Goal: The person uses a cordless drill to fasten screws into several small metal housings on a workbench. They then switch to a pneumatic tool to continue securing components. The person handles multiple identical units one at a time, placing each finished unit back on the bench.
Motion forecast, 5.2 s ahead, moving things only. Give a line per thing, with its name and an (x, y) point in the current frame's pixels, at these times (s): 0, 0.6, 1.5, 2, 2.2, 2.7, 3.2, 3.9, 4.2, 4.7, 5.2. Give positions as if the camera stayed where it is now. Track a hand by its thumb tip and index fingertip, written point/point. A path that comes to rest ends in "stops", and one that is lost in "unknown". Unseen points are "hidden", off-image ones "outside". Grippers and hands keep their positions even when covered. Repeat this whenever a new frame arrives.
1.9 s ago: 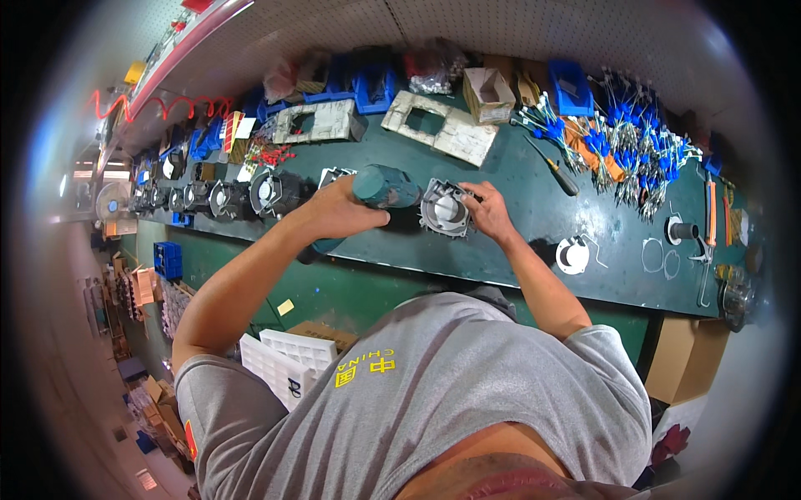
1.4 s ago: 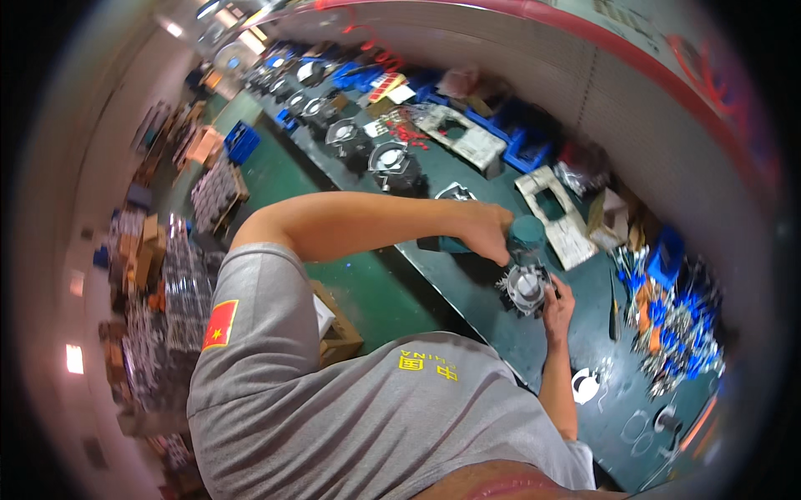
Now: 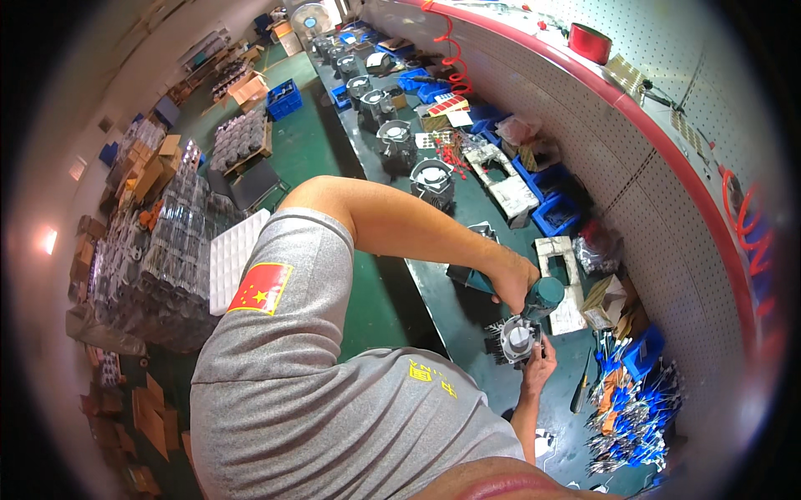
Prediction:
teal cordless drill: (539, 295) (538, 296) (528, 285) (526, 287) (537, 278) (535, 287) (542, 295) (567, 304) (558, 306) (495, 298) (444, 303)
left hand: (515, 309)/(504, 306) (515, 314)/(506, 308) (513, 318)/(508, 286) (509, 313)/(513, 295) (525, 314)/(525, 300) (524, 319)/(524, 302) (530, 323)/(534, 304) (540, 318)/(549, 303) (537, 319)/(544, 304) (485, 323)/(503, 309) (445, 330)/(451, 317)
right hand: (536, 343)/(541, 335) (536, 342)/(541, 334) (536, 343)/(541, 335) (532, 340)/(538, 331) (529, 344)/(537, 331) (527, 344)/(536, 331) (528, 344)/(536, 331) (527, 346)/(533, 331) (526, 343)/(533, 330) (529, 337)/(539, 332) (569, 368)/(574, 364)

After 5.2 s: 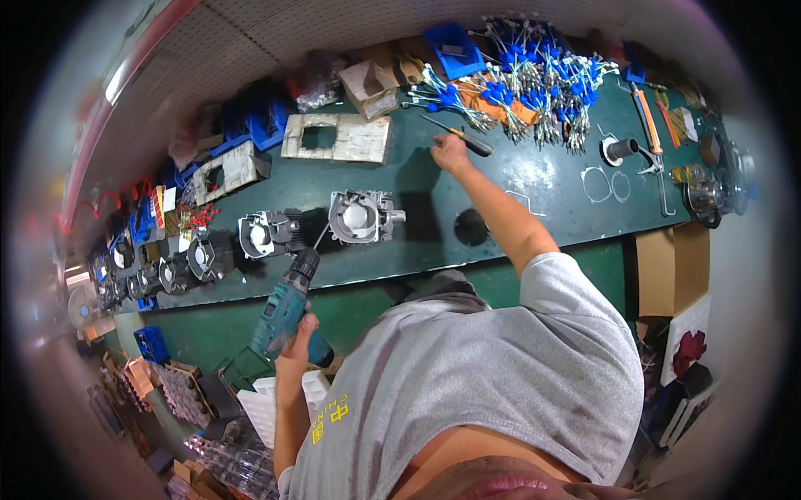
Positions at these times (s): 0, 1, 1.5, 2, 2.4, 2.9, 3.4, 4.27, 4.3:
teal cordless drill: (283, 312) (298, 316) (292, 329) (271, 364) (269, 384) (228, 374) (198, 378) (166, 405) (165, 404)
black and yellow screwdriver: (462, 136) (429, 155) (435, 161) (435, 161) (435, 161) hidden hidden hidden hidden
left hand: (310, 317)/(303, 304) (323, 318)/(317, 304) (321, 334)/(311, 316) (293, 370)/(285, 356) (285, 386)/(278, 377) (238, 373)/(232, 365) (198, 372)/(201, 367) (166, 400)/(167, 394) (165, 399)/(166, 394)
right hand: (434, 145)/(434, 138) (427, 136)/(424, 134) (376, 201)/(371, 203) (313, 246)/(313, 250) (247, 289)/(245, 291) (211, 283)/(211, 286) (170, 303)/(172, 307) (156, 331)/(156, 327) (155, 324)/(155, 320)

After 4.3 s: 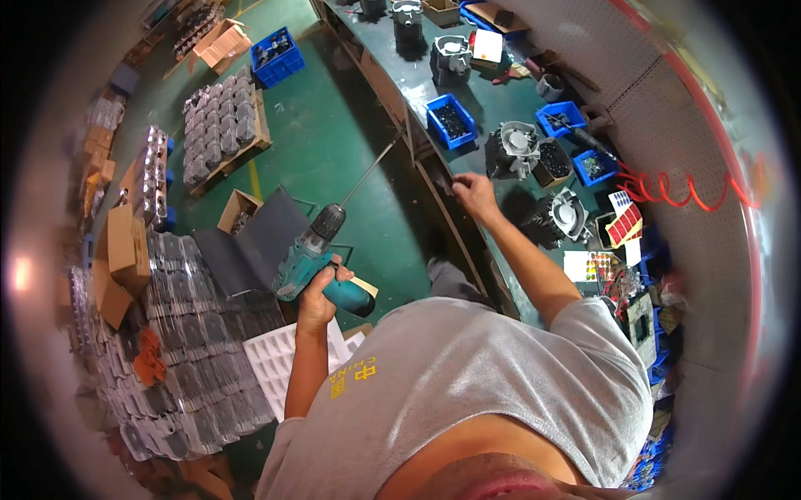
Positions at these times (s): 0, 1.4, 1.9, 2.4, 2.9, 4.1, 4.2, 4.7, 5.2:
teal cordless drill: (308, 261) (286, 145) (290, 135) (289, 130) (289, 136) (290, 146) (290, 144) (294, 149) (296, 144)
handful of small black screws: hidden (432, 84) (401, 69) (401, 80) (402, 87) stops
left hand: (329, 271)/(336, 259) (305, 151)/(312, 148) (308, 145)/(314, 142) (306, 138)/(312, 138) (308, 143)/(312, 146) (309, 155)/(312, 156) (309, 153)/(311, 157) (314, 158)/(317, 157) (316, 152)/(318, 153)
right hand: (454, 185)/(456, 177) (433, 80)/(428, 80) (407, 66)/(401, 63) (405, 75)/(400, 77) (405, 82)/(402, 86) (401, 81)/(401, 86) (401, 80)/(401, 85) (402, 83)/(404, 89) (400, 79)/(400, 84)

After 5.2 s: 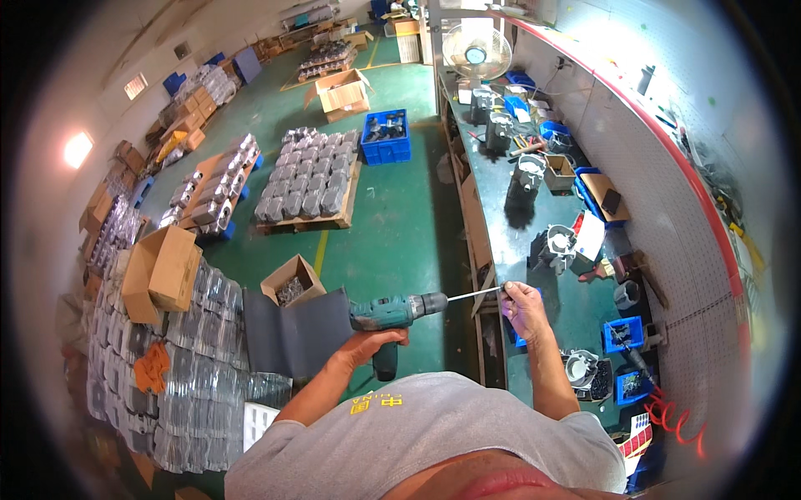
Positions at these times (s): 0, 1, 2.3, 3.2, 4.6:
handful of small black screws: (503, 290) (509, 278) (511, 271) (523, 281) (512, 287)
left hand: (403, 335)/(404, 332) (406, 328)/(410, 326) (413, 325)/(419, 320) (412, 322)/(417, 318) (398, 322)/(404, 319)
right hand: (509, 284)/(506, 288) (513, 271)/(508, 275) (515, 269)/(509, 267) (529, 278)/(522, 277) (518, 287)/(514, 283)

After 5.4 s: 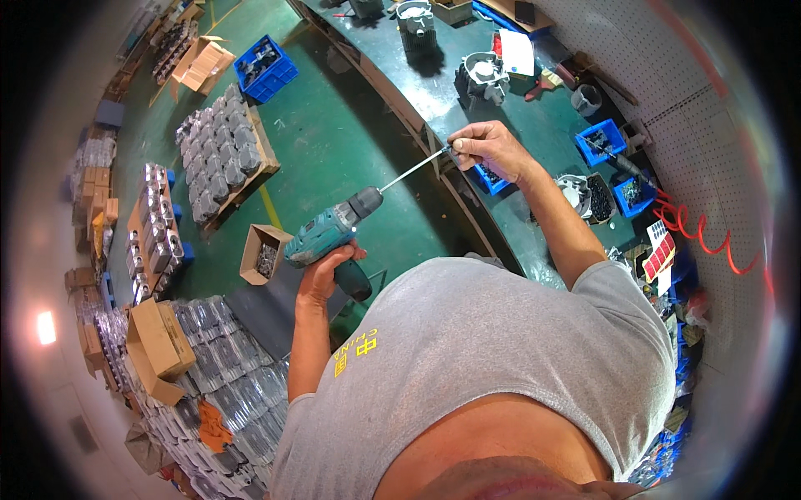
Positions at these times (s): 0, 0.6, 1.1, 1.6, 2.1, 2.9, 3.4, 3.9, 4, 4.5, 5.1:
teal cordless drill: (325, 234) (332, 229) (337, 220) (345, 220) (365, 211) (391, 225) (399, 289) (406, 359) (418, 370) (512, 420) (523, 460)
handful of small black screws: (451, 149) (448, 144) (447, 133) (447, 142) (471, 129) (493, 143) (517, 226) (520, 310) (532, 320) (601, 372) (605, 415)
left hand: (349, 250)/(350, 241) (357, 244)/(359, 236) (362, 237)/(363, 227) (371, 236)/(372, 226) (391, 225)/(392, 215) (421, 241)/(419, 230) (424, 305)/(427, 292) (428, 373)/(432, 361) (438, 384)/(442, 370) (527, 430)/(527, 417) (536, 467)/(536, 457)
right hand: (457, 143)/(449, 141) (452, 134)/(447, 140) (450, 124)/(445, 128) (447, 135)/(442, 138) (478, 114)/(461, 117) (501, 129)/(484, 132) (526, 211)/(509, 208) (531, 296)/(513, 293) (542, 309)/(524, 305) (611, 365)/(599, 364) (614, 411)/(605, 409)

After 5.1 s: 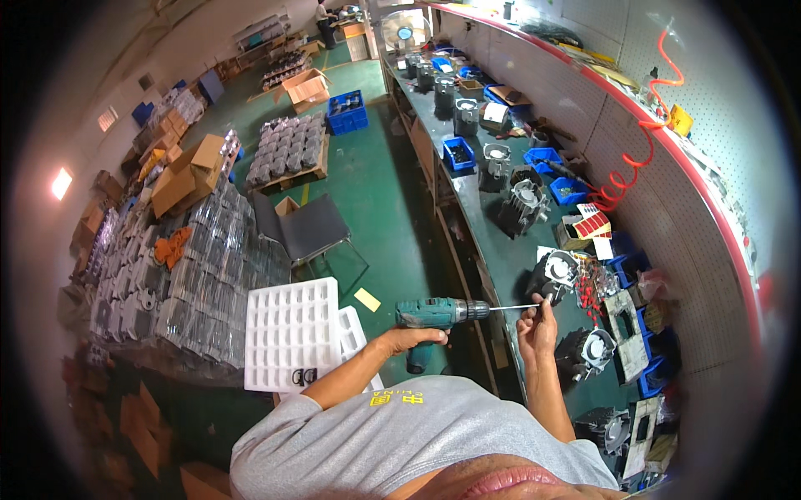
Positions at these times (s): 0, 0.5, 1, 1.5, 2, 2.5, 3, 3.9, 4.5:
teal cordless drill: (431, 314) (414, 390) (454, 442) outside outside (557, 494) (592, 497) outside outside
gray metal housing with white center: (606, 431) (606, 431) (606, 431) (606, 431) (606, 431) (606, 431) (603, 482) (595, 491) (596, 489)
handful of small black screws: (538, 309) (529, 389) (560, 464) outside outside outside hidden hidden hidden
left hand: (446, 335)/(448, 330) (424, 414)/(431, 404) (455, 465)/(463, 455) outside outside outside/(555, 499) outside outside outside
right hand: (548, 298)/(536, 296) (544, 380)/(530, 378) (573, 458)/(564, 452) outside outside outside outside/(608, 493) (613, 490)/(619, 481) (613, 497)/(618, 488)

